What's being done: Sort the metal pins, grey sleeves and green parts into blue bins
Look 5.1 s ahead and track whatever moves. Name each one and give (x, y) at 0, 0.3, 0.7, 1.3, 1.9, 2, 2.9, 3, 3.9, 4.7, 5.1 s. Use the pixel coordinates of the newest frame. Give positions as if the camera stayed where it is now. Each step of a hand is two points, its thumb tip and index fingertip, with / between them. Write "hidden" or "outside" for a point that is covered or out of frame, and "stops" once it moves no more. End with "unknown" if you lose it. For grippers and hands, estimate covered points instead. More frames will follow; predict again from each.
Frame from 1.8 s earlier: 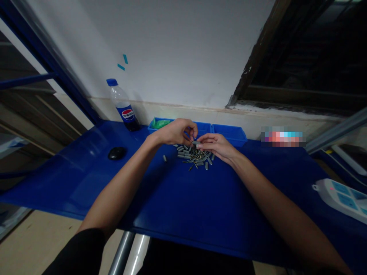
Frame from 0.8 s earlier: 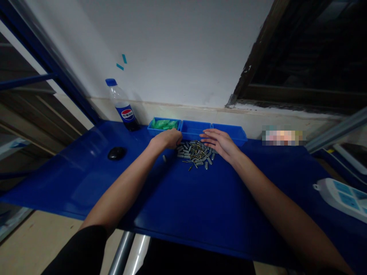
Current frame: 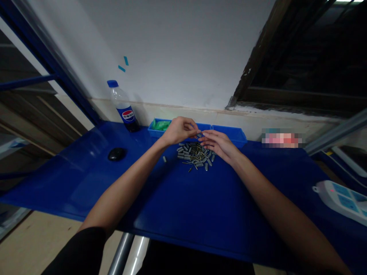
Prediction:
grey sleeve: (165, 159) (165, 159) (165, 159) (177, 150) (191, 141) (194, 140) hidden hidden hidden hidden hidden
left hand: (202, 133)/(198, 133) (203, 137)/(198, 135) (181, 154)/(183, 144) (170, 161)/(177, 152) (188, 142)/(191, 140) (193, 141)/(193, 139) (180, 147)/(184, 144) (179, 149)/(185, 145) (180, 151)/(186, 146) (186, 144)/(192, 143) (198, 141)/(195, 138)

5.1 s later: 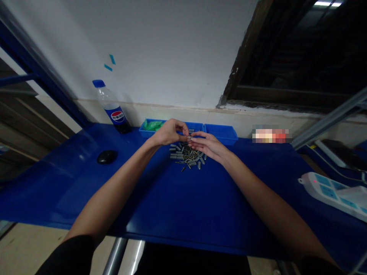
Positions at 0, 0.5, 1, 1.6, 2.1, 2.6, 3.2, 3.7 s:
grey sleeve: hidden hidden hidden hidden hidden hidden (191, 135) (190, 127)
left hand: (190, 140)/(187, 138) (173, 149)/(177, 145) (172, 148)/(179, 145) (189, 139)/(189, 136) (174, 145)/(181, 143) (173, 146)/(180, 147) (189, 135)/(190, 134) (178, 143)/(183, 143)
right hand: (191, 139)/(192, 136) (192, 139)/(192, 128) (192, 138)/(192, 134) (192, 138)/(193, 136) (196, 133)/(197, 128) (201, 130)/(200, 128) (194, 135)/(193, 134) (191, 133)/(192, 127)

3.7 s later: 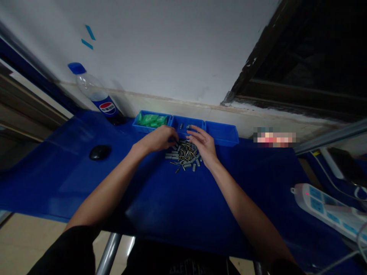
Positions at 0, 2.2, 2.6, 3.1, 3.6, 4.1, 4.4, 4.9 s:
grey sleeve: hidden hidden hidden hidden hidden hidden (188, 141) (190, 131)
left hand: (174, 143)/(179, 142) (173, 144)/(177, 147) (181, 144)/(186, 143) (188, 144)/(185, 143) (168, 152)/(176, 151) (171, 148)/(179, 146) (185, 144)/(185, 142) (177, 151)/(180, 148)
right hand: (189, 136)/(191, 127) (195, 138)/(194, 134) (194, 139)/(193, 135) (190, 141)/(191, 140) (193, 137)/(194, 133) (195, 139)/(194, 136) (191, 141)/(190, 139) (190, 140)/(192, 133)

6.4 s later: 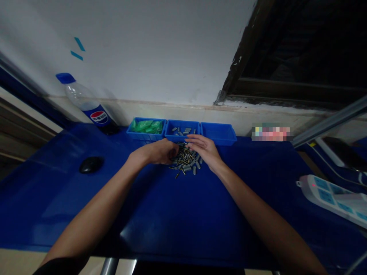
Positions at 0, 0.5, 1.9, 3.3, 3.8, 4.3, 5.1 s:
left hand: (168, 161)/(173, 159) (167, 159)/(176, 156) (172, 154)/(180, 154) (175, 145)/(181, 144) (180, 152)/(179, 148) (174, 157)/(178, 157) (180, 142)/(181, 141)
right hand: (188, 144)/(187, 136) (189, 144)/(188, 140) (188, 141)/(188, 130) (190, 142)/(189, 138) (185, 147)/(187, 144) (187, 146)/(186, 137) (187, 146)/(185, 141)

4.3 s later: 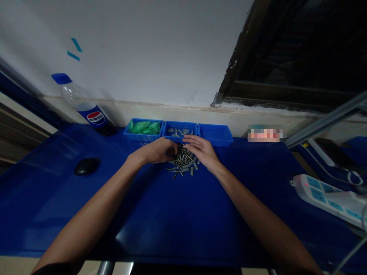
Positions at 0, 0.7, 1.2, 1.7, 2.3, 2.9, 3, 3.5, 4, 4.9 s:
grey sleeve: hidden hidden hidden hidden (182, 144) (184, 136) hidden hidden hidden hidden
left hand: (171, 158)/(176, 158) (178, 143)/(179, 142) (176, 149)/(179, 148) unknown
right hand: (185, 147)/(184, 138) (184, 147)/(183, 142) (192, 142)/(192, 140) (202, 139)/(200, 136) (189, 144)/(188, 141) (186, 145)/(186, 137) (186, 145)/(186, 133) (190, 143)/(188, 138) (190, 143)/(189, 139) (188, 145)/(187, 141)

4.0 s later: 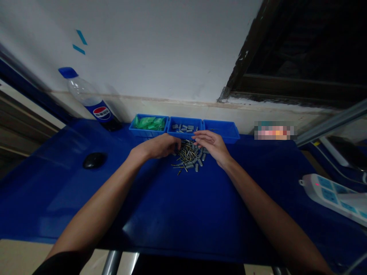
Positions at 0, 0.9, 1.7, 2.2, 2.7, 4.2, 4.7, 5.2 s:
left hand: (170, 151)/(179, 152) (177, 147)/(182, 143) (188, 153)/(186, 144) (171, 166)/(174, 166) (171, 154)/(174, 155) unknown
right hand: (196, 139)/(194, 135) (194, 141)/(192, 137) (189, 149)/(190, 148) (193, 142)/(192, 137) (194, 143)/(192, 138) (207, 133)/(205, 130) (196, 141)/(193, 138) (199, 138)/(198, 132)

